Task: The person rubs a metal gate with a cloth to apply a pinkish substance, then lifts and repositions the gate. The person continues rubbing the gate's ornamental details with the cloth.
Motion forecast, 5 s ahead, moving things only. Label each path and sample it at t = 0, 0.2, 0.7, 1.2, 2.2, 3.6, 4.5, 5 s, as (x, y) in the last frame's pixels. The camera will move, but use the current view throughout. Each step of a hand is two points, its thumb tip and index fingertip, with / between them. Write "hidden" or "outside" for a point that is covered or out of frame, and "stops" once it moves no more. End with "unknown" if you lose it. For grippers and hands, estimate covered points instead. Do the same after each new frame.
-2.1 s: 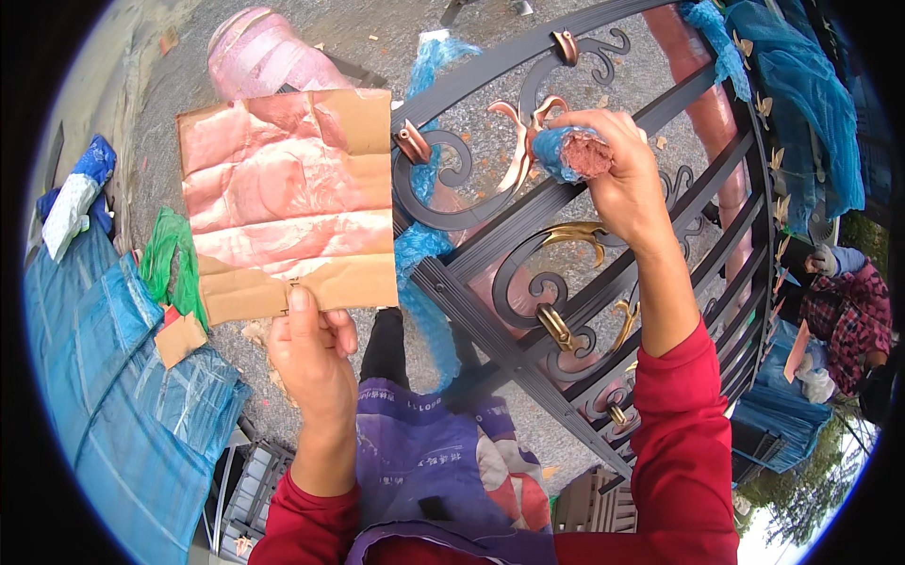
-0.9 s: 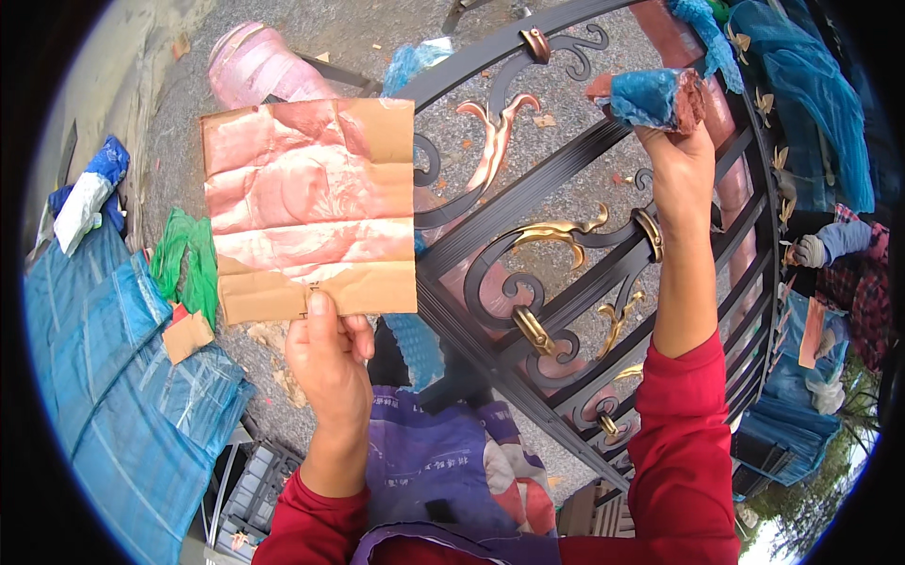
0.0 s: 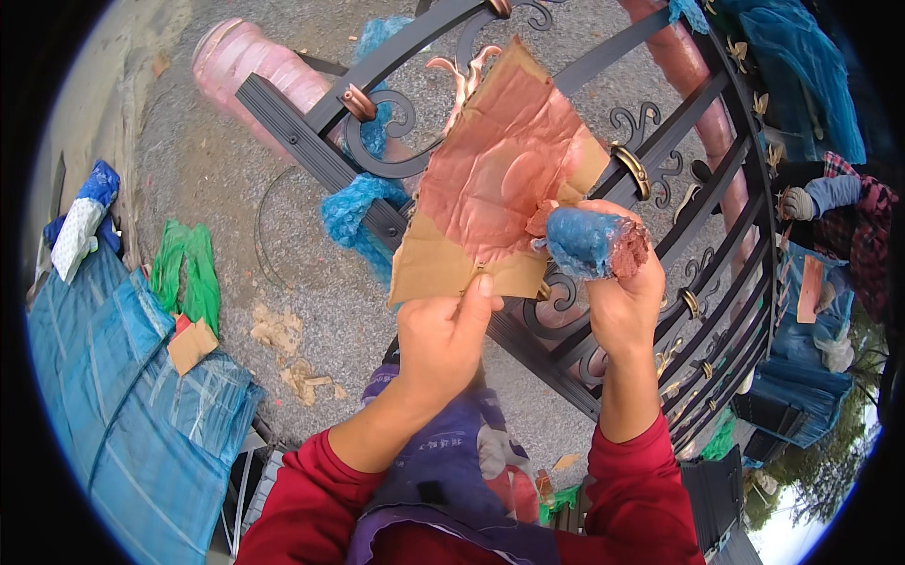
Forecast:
cardboard sheet coated with pink paint: (495, 184) (491, 190) (337, 159) (339, 167) (355, 155) (357, 161) (371, 164) (465, 179)
pink-stained cloth roll wrapped in blue plastic: (591, 242) (561, 252) (638, 185) (561, 179) (558, 159) (535, 206) (617, 188) (607, 193)
left hand: (488, 281)/(494, 308) (482, 290)/(486, 312) (350, 239)/(393, 261) (346, 244)/(394, 266) (358, 232)/(405, 255) (359, 231)/(407, 255) (376, 242)/(419, 265) (470, 262)/(481, 290)
right hand: (584, 266)/(584, 213) (572, 276)/(565, 222) (619, 205)/(633, 169) (584, 192)/(573, 151) (569, 188)/(566, 151) (538, 216)/(542, 184) (621, 188)/(610, 155) (581, 215)/(587, 169)

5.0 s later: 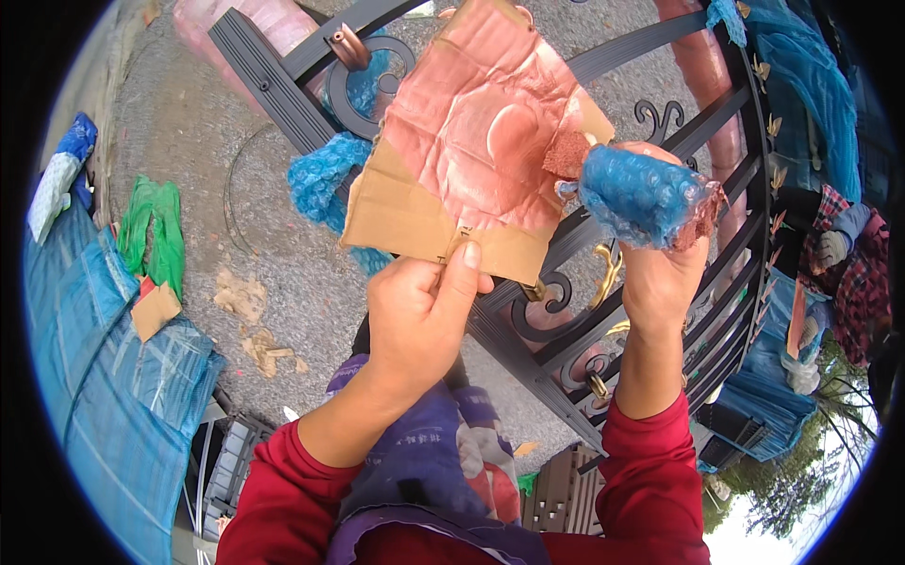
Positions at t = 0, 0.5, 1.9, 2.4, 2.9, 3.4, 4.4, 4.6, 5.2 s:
cardboard sheet coated with pink paint: (477, 151) (479, 160) (345, 145) (342, 145) (342, 147) (350, 145) (339, 147) stops
pink-stained cloth roll wrapped in blue plastic: (643, 195) (573, 221) (629, 95) (626, 92) (568, 97) (610, 139) (621, 119) (570, 137) (601, 138)
left hand: (473, 252)/(478, 285) (473, 267)/(477, 296) (354, 237)/(403, 266) (349, 234)/(397, 261) stops
right hand: (609, 214)/(626, 163) (576, 226)/(579, 180) (626, 125)/(621, 109) (622, 119)/(619, 103) (596, 125)/(597, 102) (626, 139)/(606, 105) (632, 129)/(608, 89) (613, 131)/(571, 102) (631, 136)/(603, 103)

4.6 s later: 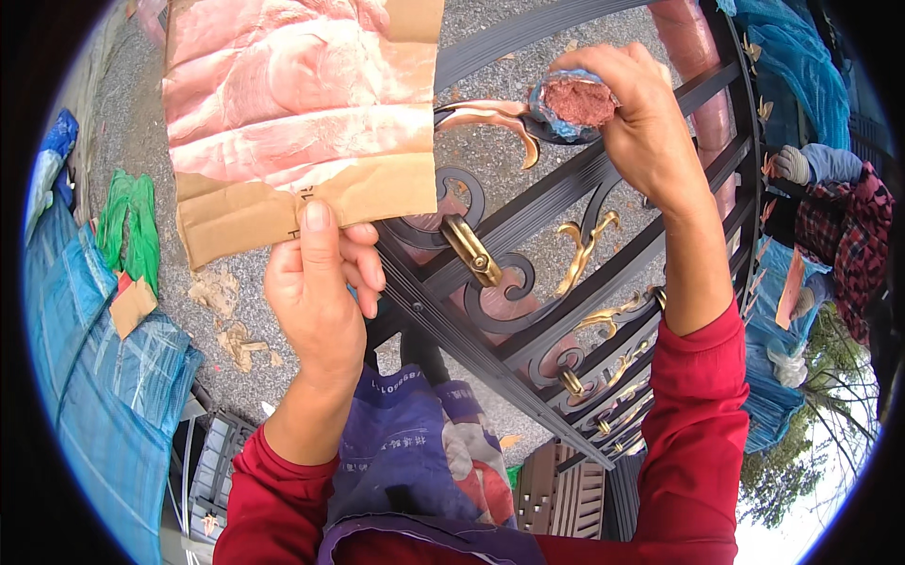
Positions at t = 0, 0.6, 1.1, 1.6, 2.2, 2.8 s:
pink-stained cloth roll wrapped in blue plastic: (571, 105) (605, 107) (628, 113) (611, 136) (612, 123) (611, 85)
right hand: (617, 101)/(574, 64) (636, 107)/(609, 68) (616, 112)/(611, 88) (601, 135)/(588, 117) (605, 115)/(585, 99) (599, 84)/(585, 64)

